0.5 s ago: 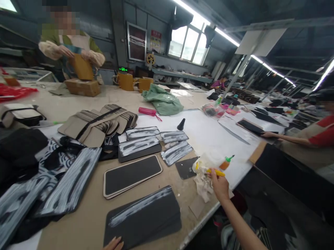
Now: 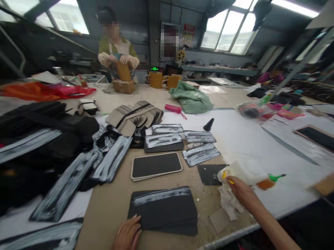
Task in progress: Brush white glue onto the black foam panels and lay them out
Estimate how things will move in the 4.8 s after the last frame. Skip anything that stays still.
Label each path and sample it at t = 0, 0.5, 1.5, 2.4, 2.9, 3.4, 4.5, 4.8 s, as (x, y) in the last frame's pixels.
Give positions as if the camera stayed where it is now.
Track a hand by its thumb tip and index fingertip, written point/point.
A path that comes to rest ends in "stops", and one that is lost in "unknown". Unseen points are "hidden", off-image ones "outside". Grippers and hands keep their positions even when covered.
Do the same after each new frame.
yellow-handled glue brush: (229, 180) (223, 186) (209, 200) (247, 183) (215, 194) (178, 207) (198, 205) (203, 205)

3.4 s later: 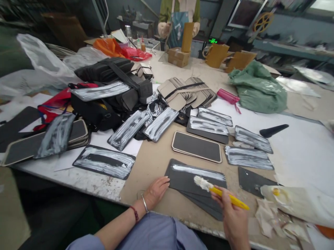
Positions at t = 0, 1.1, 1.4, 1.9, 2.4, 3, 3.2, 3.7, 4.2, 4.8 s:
yellow-handled glue brush: (221, 194) (240, 204) (245, 206) (226, 197) (236, 203) (195, 182) (197, 179) (241, 204) (242, 206) (246, 216)
left hand: (166, 187)/(171, 185) (168, 185)/(170, 186) (167, 186)/(170, 187) (167, 188)/(169, 189) (167, 189)/(168, 189) (166, 189)/(166, 191) (166, 189)/(167, 192) (167, 185)/(167, 183) (173, 183)/(168, 182) (171, 186)/(167, 186)

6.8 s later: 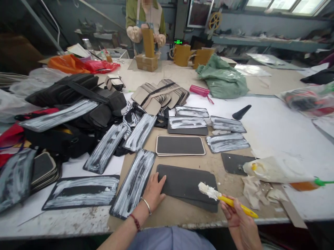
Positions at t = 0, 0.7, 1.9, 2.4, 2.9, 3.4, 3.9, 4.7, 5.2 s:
yellow-handled glue brush: (228, 201) (187, 180) (267, 168) (290, 182) (207, 183) (199, 181) (246, 190) (183, 205) (249, 210)
black foam panel: (186, 185) (193, 186) hidden (195, 187) (193, 186) stops
left hand: (163, 196)/(166, 177) (168, 201)/(173, 194) unknown
right hand: (234, 200)/(229, 196) (190, 176)/(188, 177) (268, 167)/(264, 168) (275, 178)/(274, 178) (210, 182)/(206, 180) (200, 178)/(198, 178) (249, 188)/(242, 187) (188, 204)/(184, 201) (251, 208)/(245, 206)

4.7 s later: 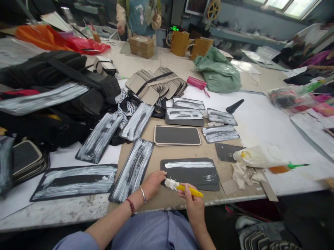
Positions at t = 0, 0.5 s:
yellow-handled glue brush: (183, 188) (239, 190)
right hand: (188, 187)/(184, 185) (241, 188)/(235, 187)

